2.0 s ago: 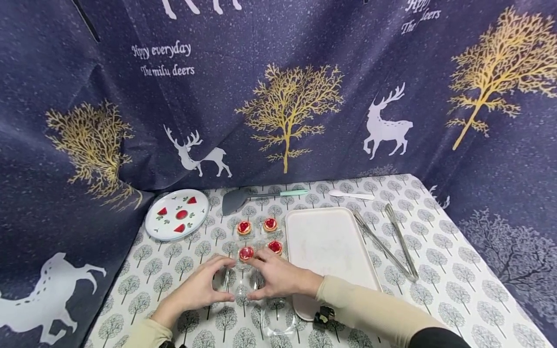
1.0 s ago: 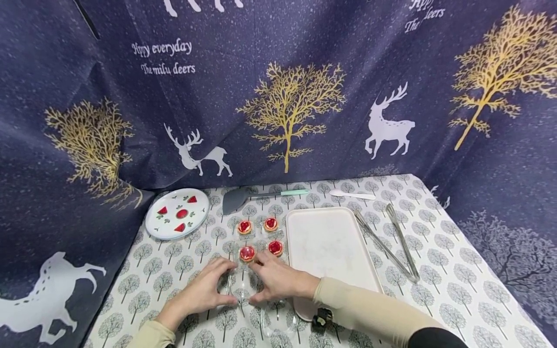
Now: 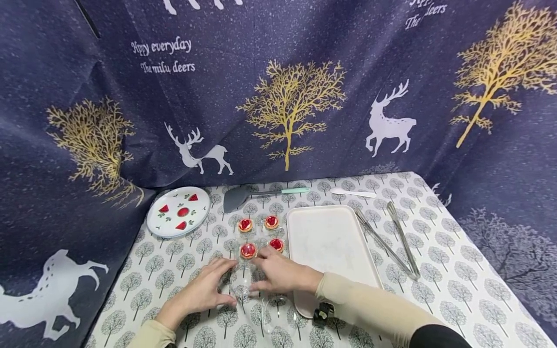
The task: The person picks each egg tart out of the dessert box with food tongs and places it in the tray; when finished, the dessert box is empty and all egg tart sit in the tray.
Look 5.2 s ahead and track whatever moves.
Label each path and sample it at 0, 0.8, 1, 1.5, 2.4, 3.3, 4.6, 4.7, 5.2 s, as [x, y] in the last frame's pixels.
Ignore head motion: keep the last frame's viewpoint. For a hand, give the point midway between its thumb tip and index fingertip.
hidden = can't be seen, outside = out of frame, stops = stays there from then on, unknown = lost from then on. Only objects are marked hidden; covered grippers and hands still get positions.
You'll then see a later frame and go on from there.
clear plastic hinged dessert box: [246, 265] [248, 259] [248, 259] [248, 258] [248, 258] [248, 258] [249, 255] stops
left hand: [236, 283] [236, 259] [238, 253] [243, 247] [244, 249] [245, 249] [244, 243] stops
right hand: [248, 278] [247, 248] [249, 242] [256, 243] [256, 239] [256, 242] [260, 237] [260, 236] [249, 231]

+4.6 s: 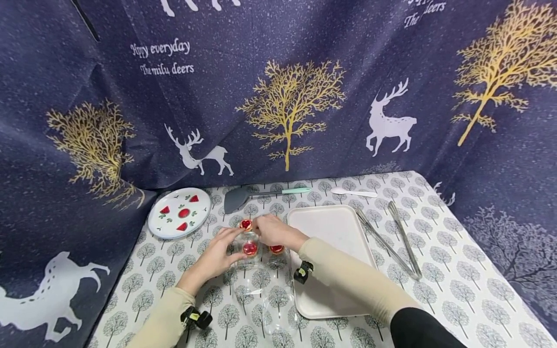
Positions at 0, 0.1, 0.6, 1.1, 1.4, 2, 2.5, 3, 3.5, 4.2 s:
clear plastic hinged dessert box: [250, 255] [250, 255] [250, 254] [249, 254] [249, 254] [249, 255] [248, 256] [248, 257] [248, 262] [248, 268]
left hand: [244, 244] [244, 243] [245, 242] [243, 241] [241, 242] [242, 248] [240, 252] [234, 257] [235, 261] [238, 288]
right hand: [260, 238] [261, 237] [250, 232] [253, 234] [254, 238] [251, 247] [252, 248] [252, 252] [252, 261] [250, 283]

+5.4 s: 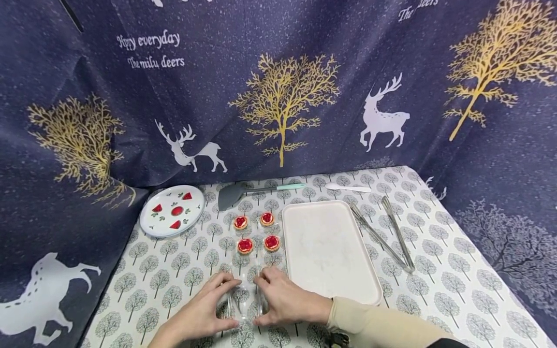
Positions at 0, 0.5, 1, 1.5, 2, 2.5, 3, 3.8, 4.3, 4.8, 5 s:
left hand: [238, 305] [239, 308] [239, 308] [239, 305] [240, 294] [243, 265] [250, 242] [261, 221] [265, 218] stops
right hand: [252, 304] [253, 309] [253, 309] [253, 305] [255, 292] [280, 255] [322, 226] [374, 218] [387, 225] [387, 229] [385, 229]

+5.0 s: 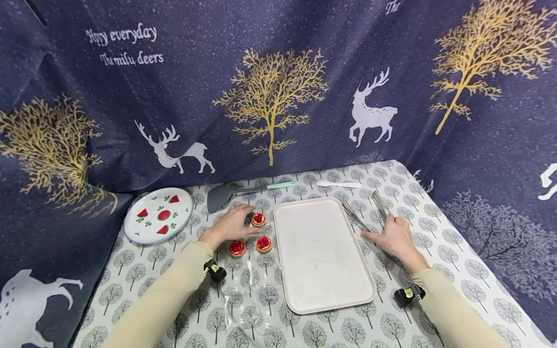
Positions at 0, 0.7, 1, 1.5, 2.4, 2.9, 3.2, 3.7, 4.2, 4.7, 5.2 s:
metal food tongs: [378, 231] [377, 230] [376, 229] [365, 216] [334, 207] [317, 207] [307, 206] [296, 207] [291, 209] [288, 210] [285, 210]
right hand: [376, 225] [376, 226] [377, 223] [366, 213] [329, 207] [310, 207] [301, 206] [288, 210] [284, 212] stops

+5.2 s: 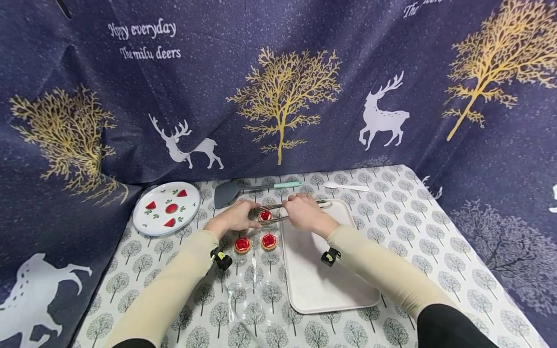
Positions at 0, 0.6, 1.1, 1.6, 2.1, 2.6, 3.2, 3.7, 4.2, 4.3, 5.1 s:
metal food tongs: [293, 210] [292, 209] [292, 210] [293, 210] [295, 209] [300, 207] [310, 206] [318, 208] [322, 212] stops
egg tart with red topping: [265, 217] [265, 216] [264, 215] [264, 216] [266, 215] [269, 211] [279, 208] [288, 209] [292, 213] [293, 213] [294, 217]
right hand: [290, 213] [289, 216] [289, 216] [291, 216] [293, 214] [295, 212] [304, 211] [314, 213] [318, 216] stops

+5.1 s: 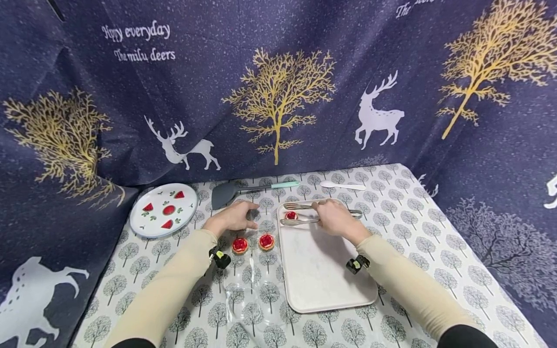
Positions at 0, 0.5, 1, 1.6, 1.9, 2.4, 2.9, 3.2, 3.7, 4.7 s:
metal food tongs: [320, 214] [321, 213] [318, 216] [314, 217] [310, 222] [306, 226] [302, 228] [300, 228] stops
left hand: [258, 216] [259, 216] [259, 213] [261, 221] [261, 227] [260, 236] [261, 241] stops
right hand: [316, 217] [317, 218] [313, 219] [310, 223] [306, 226] [302, 230] [296, 233] [294, 232] stops

